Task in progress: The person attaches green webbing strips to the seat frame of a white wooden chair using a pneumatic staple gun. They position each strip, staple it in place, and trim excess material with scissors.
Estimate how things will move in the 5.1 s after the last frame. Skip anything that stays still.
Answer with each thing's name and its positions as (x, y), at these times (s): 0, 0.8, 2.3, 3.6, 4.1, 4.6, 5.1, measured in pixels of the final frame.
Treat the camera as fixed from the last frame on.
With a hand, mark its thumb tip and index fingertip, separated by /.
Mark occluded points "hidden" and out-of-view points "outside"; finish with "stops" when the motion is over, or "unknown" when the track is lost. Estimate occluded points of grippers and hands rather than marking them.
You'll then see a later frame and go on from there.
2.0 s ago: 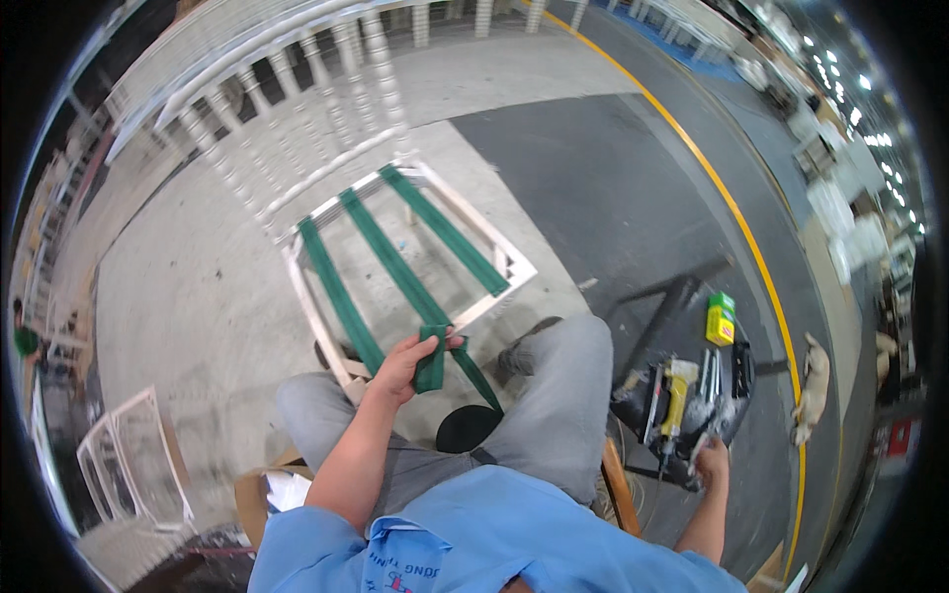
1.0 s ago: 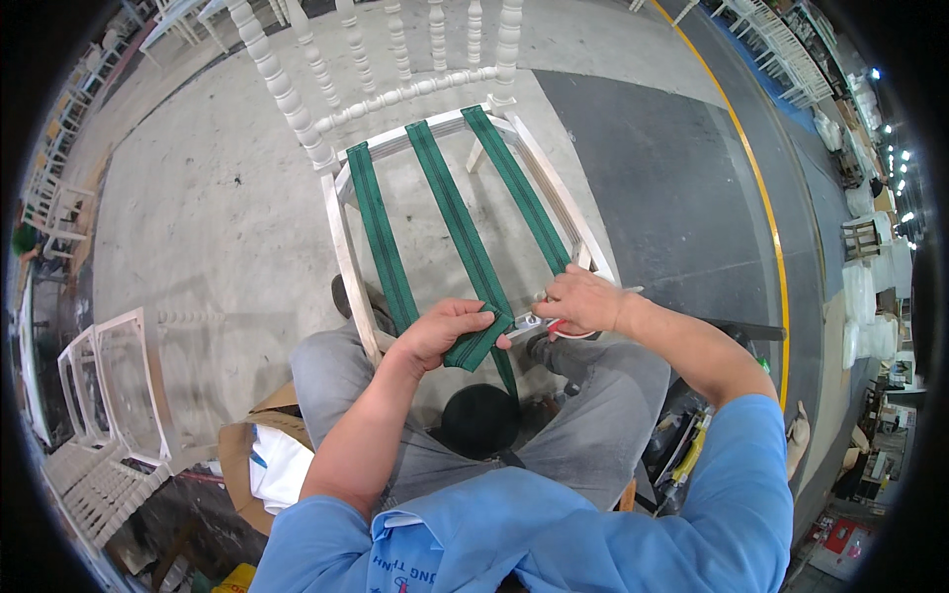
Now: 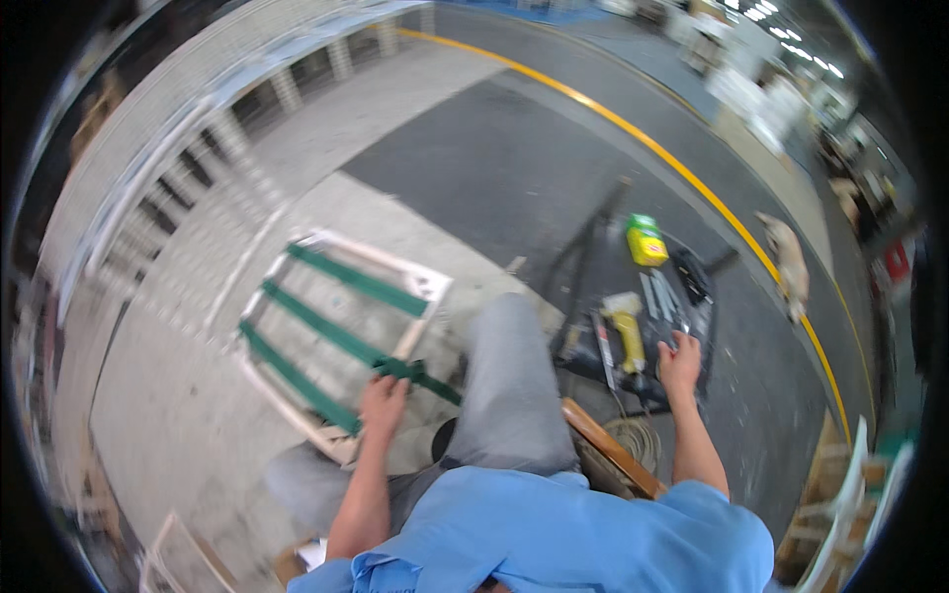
green webbing strip: (400, 371) (329, 404) (317, 399) (307, 347) (318, 354) (326, 357) (326, 360)
red-handled scissors: (675, 335) (675, 361) stops
yellow pneumatic staple gun: (623, 337) (623, 337) (623, 337) (623, 337) (623, 337) (627, 331) (485, 246)
left hand: (406, 383)/(399, 389) (283, 380)/(289, 373) (332, 389)/(322, 383) (288, 326)/(268, 316) stops
right hand: (662, 343)/(675, 331) (417, 412)/(410, 397) (333, 371)/(327, 367) (268, 305)/(272, 301) (584, 256)/(591, 258) (637, 335)/(643, 325) (511, 253)/(513, 229)

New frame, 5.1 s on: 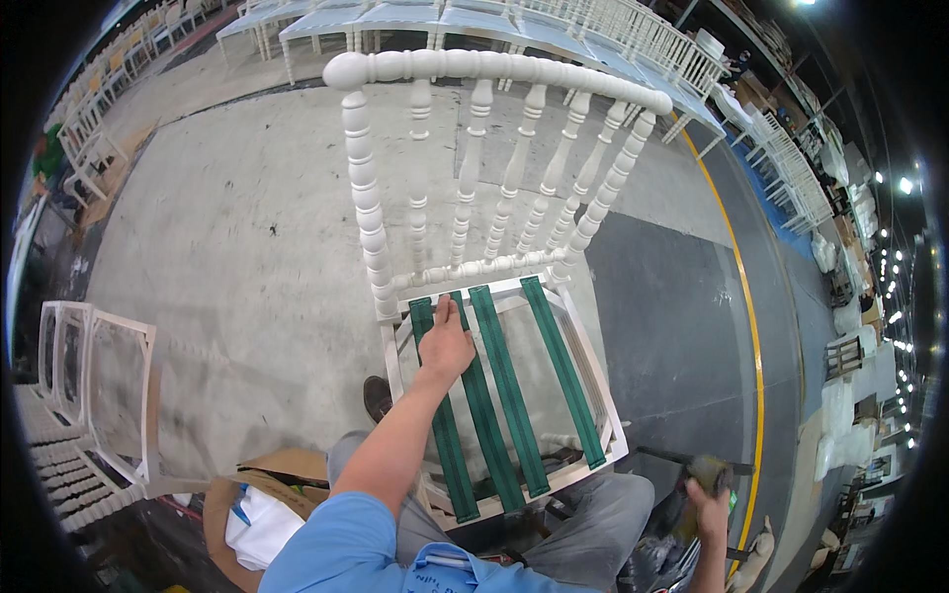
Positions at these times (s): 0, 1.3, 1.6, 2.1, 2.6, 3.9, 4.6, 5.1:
yellow pneumatic staple gun: (700, 497) (466, 320) (465, 318) (460, 318) (451, 320) (696, 541) (640, 530) (644, 525)
silver strip of staples: hidden hidden hidden hidden hidden (731, 578) (706, 556) (697, 566)
left hand: (467, 335)/(448, 303) (463, 328)/(450, 304) (464, 330)/(462, 326) (458, 330)/(468, 332) (459, 332)/(471, 338) (630, 554)/(638, 523) (616, 542)/(626, 511) (625, 536)/(633, 507)
right hand: (685, 486)/(697, 467) (463, 305)/(471, 315) (462, 306)/(468, 315) (456, 308)/(467, 322) (450, 311)/(463, 324) (710, 489)/(681, 468) (683, 555)/(684, 557) (716, 569)/(713, 571)

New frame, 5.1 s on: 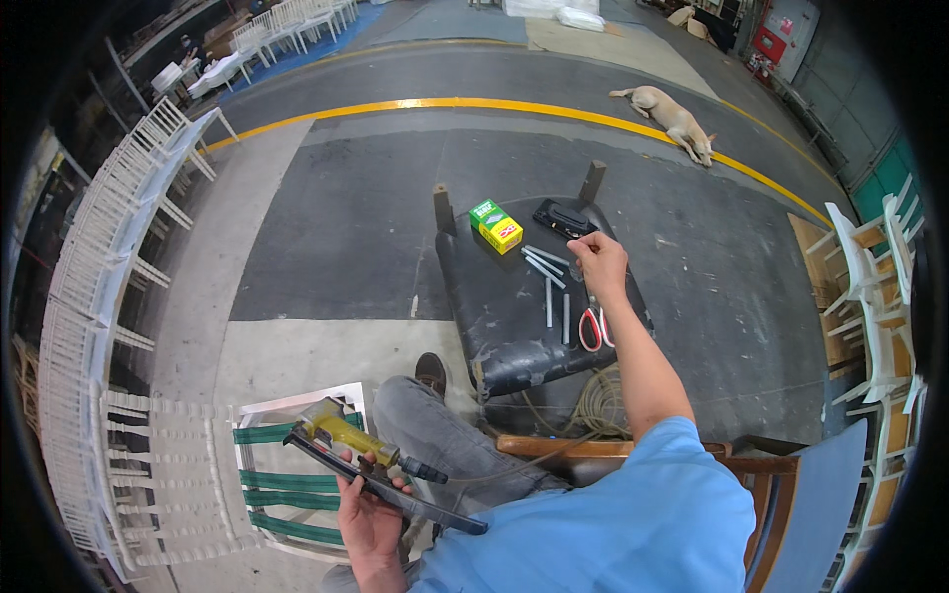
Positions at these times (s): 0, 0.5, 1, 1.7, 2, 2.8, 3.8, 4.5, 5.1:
green webbing strip: (292, 500) (292, 500) (292, 500) (292, 500) (292, 500) (292, 500) (292, 500) (317, 482) (331, 475)
yellow pneumatic staple gun: (356, 452) (349, 451) (344, 461) (360, 478) (363, 484) (365, 476) (301, 504) (246, 486) (254, 486)
silver strip of staples: (566, 317) (569, 329) (536, 261) (349, 394) (298, 488) hidden hidden hidden hidden
left hand: (354, 480)/(344, 451) (347, 482)/(336, 455) (347, 490)/(336, 465) (356, 482)/(346, 464) (357, 484)/(343, 464) (355, 499)/(352, 478) (301, 528)/(301, 509) (293, 489)/(296, 477) (312, 487)/(313, 474)
right hand: (571, 243)/(578, 245) (566, 313)/(574, 303) (541, 279)/(547, 271) (383, 390)/(375, 377) (314, 477)/(306, 466) (335, 434)/(348, 465) (280, 500)/(286, 490) (236, 496)/(242, 486) (246, 496)/(251, 489)

